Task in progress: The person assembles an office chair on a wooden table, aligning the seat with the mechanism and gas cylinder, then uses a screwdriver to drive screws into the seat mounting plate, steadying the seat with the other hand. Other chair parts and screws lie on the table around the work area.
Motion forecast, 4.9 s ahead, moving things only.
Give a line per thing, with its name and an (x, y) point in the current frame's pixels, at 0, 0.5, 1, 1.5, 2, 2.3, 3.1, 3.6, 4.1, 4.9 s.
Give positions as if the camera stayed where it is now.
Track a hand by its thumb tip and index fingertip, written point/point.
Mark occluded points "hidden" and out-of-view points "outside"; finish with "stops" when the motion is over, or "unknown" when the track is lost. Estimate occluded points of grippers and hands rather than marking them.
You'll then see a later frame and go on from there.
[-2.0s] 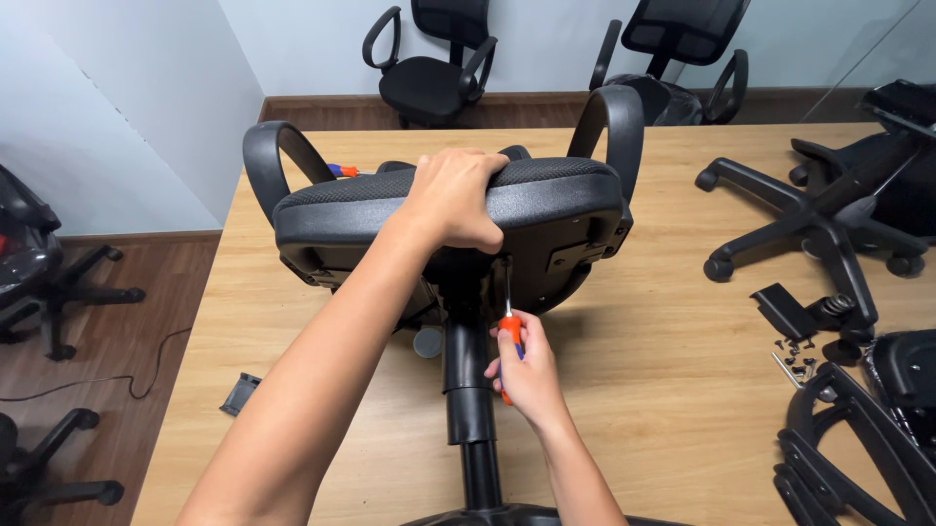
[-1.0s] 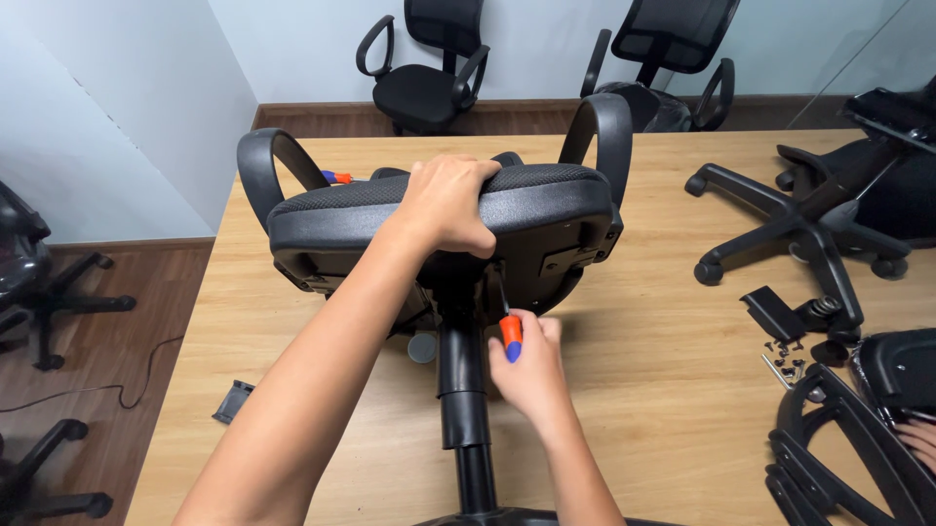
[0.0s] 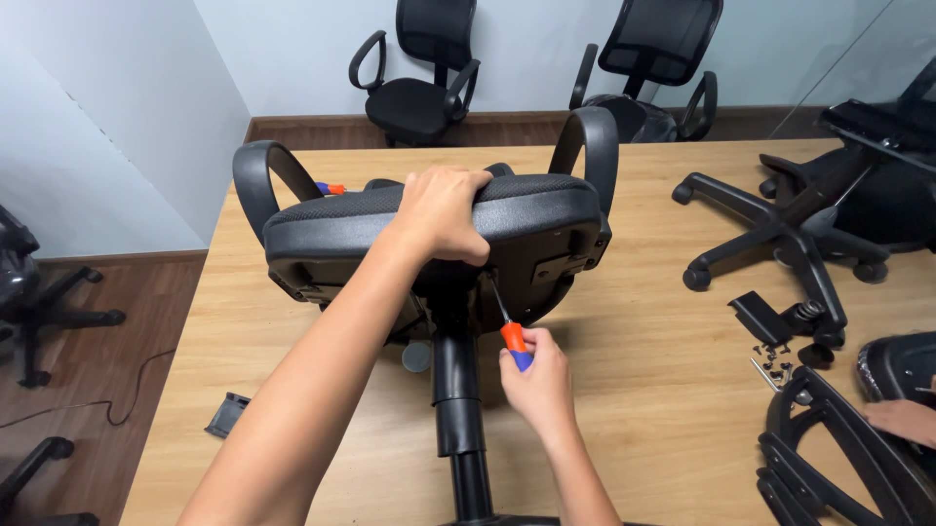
right hand: (503, 353)/(519, 335) (496, 354)/(505, 350) (497, 353)/(506, 349) (508, 350)/(515, 330) (506, 351)/(517, 334) (521, 333)/(495, 332) (497, 355)/(503, 348) (492, 354)/(504, 352) (500, 349)/(503, 341) (492, 345)/(493, 348)

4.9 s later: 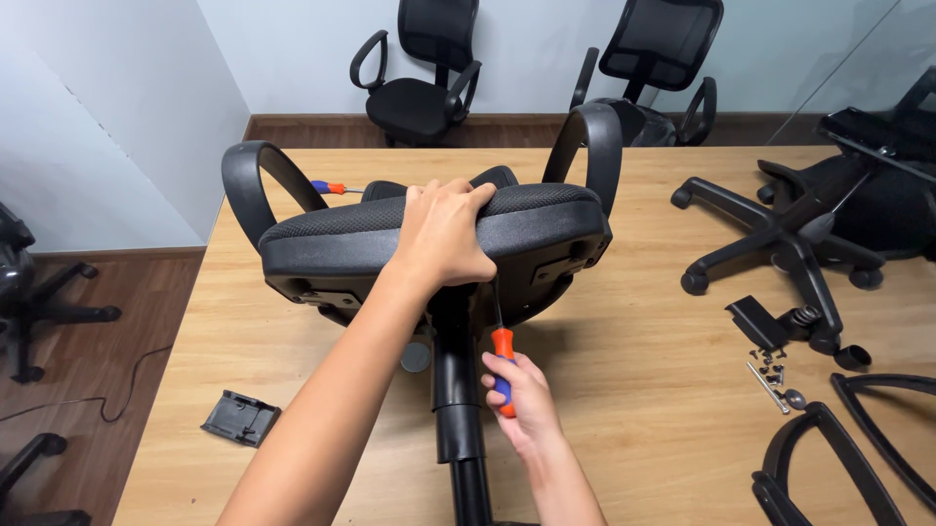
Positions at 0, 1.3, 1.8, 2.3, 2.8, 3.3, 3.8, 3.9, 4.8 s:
right hand: (495, 350)/(496, 352) (523, 349)/(502, 353) (523, 352)/(501, 354) (527, 350)/(501, 354) (524, 346)/(497, 349) (526, 343)/(503, 345) (518, 350)/(498, 349) (521, 352)/(499, 350) (508, 356)/(500, 355)

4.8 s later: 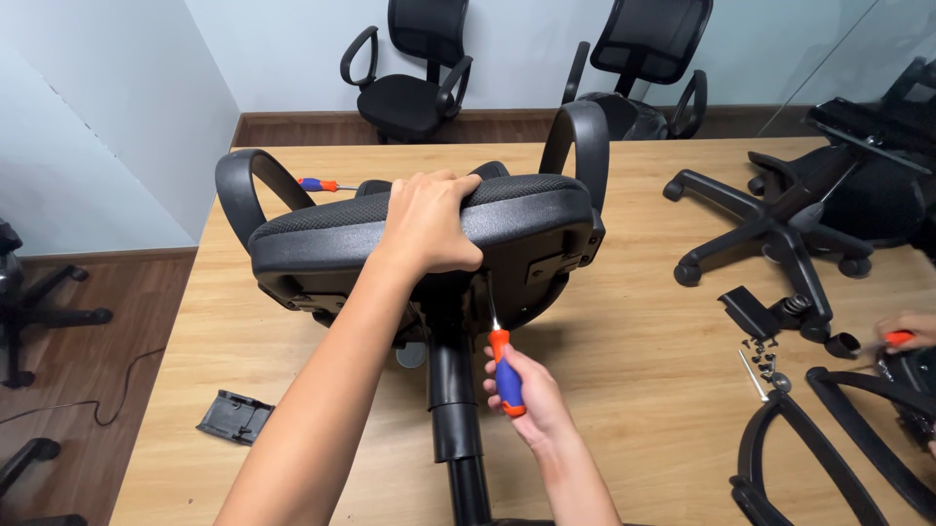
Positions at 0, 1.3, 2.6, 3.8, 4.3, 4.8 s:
right hand: (504, 349)/(496, 349) (501, 352)/(513, 328) (503, 344)/(493, 353) (517, 342)/(496, 338) (514, 342)/(491, 339) (514, 341)/(489, 342)

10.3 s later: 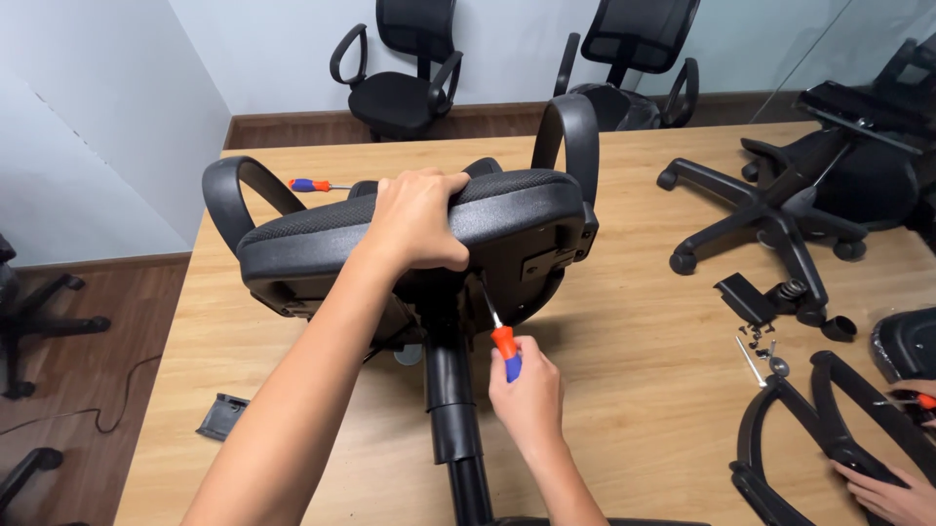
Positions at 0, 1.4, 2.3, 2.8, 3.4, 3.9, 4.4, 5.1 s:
orange and blue screwdriver: (503, 338) (498, 337) (502, 332) (501, 334) (504, 332) (500, 338) (510, 334) (605, 201)
left hand: (450, 254)/(460, 189) (456, 251)/(451, 192) (458, 248)/(456, 189) (458, 248)/(453, 189) (462, 255)/(459, 197) (454, 255)/(455, 194) (445, 265)/(451, 172) (318, 270)/(277, 234)
right hand: (493, 349)/(505, 347) (505, 343)/(506, 336) (492, 344)/(487, 346) (498, 340)/(488, 337) (499, 345)/(511, 333) (511, 338)/(483, 332) (502, 336)/(495, 348) (545, 230)/(591, 174)

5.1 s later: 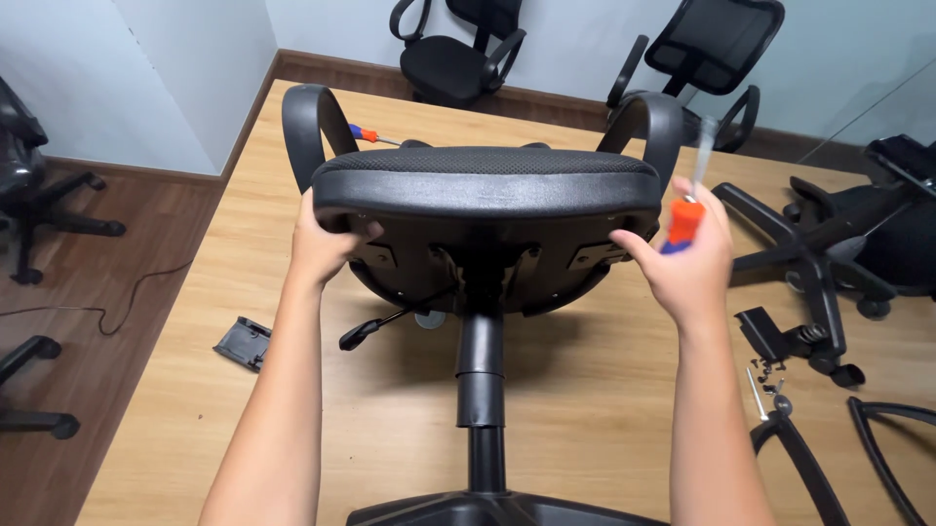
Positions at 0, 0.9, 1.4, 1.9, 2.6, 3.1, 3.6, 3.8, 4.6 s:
orange and blue screwdriver: (686, 216) (671, 262) (577, 324) (560, 325) (569, 325) stops
black office chair with armrests: (481, 267) (500, 272) (508, 273) (526, 274) (534, 276) (528, 276) stops
left hand: (374, 226)/(341, 182) (415, 202)/(373, 157) (411, 226)/(356, 176) (564, 223)/(598, 126) (531, 236)/(555, 173) (527, 236)/(550, 175) (527, 232)/(550, 177) (528, 234)/(551, 178) (535, 247)/(563, 180)
right hand: (617, 233)/(676, 188) (635, 259)/(679, 228) (566, 332)/(572, 311) (554, 332)/(551, 315) (563, 331)/(561, 312) (568, 335)/(579, 308) stops

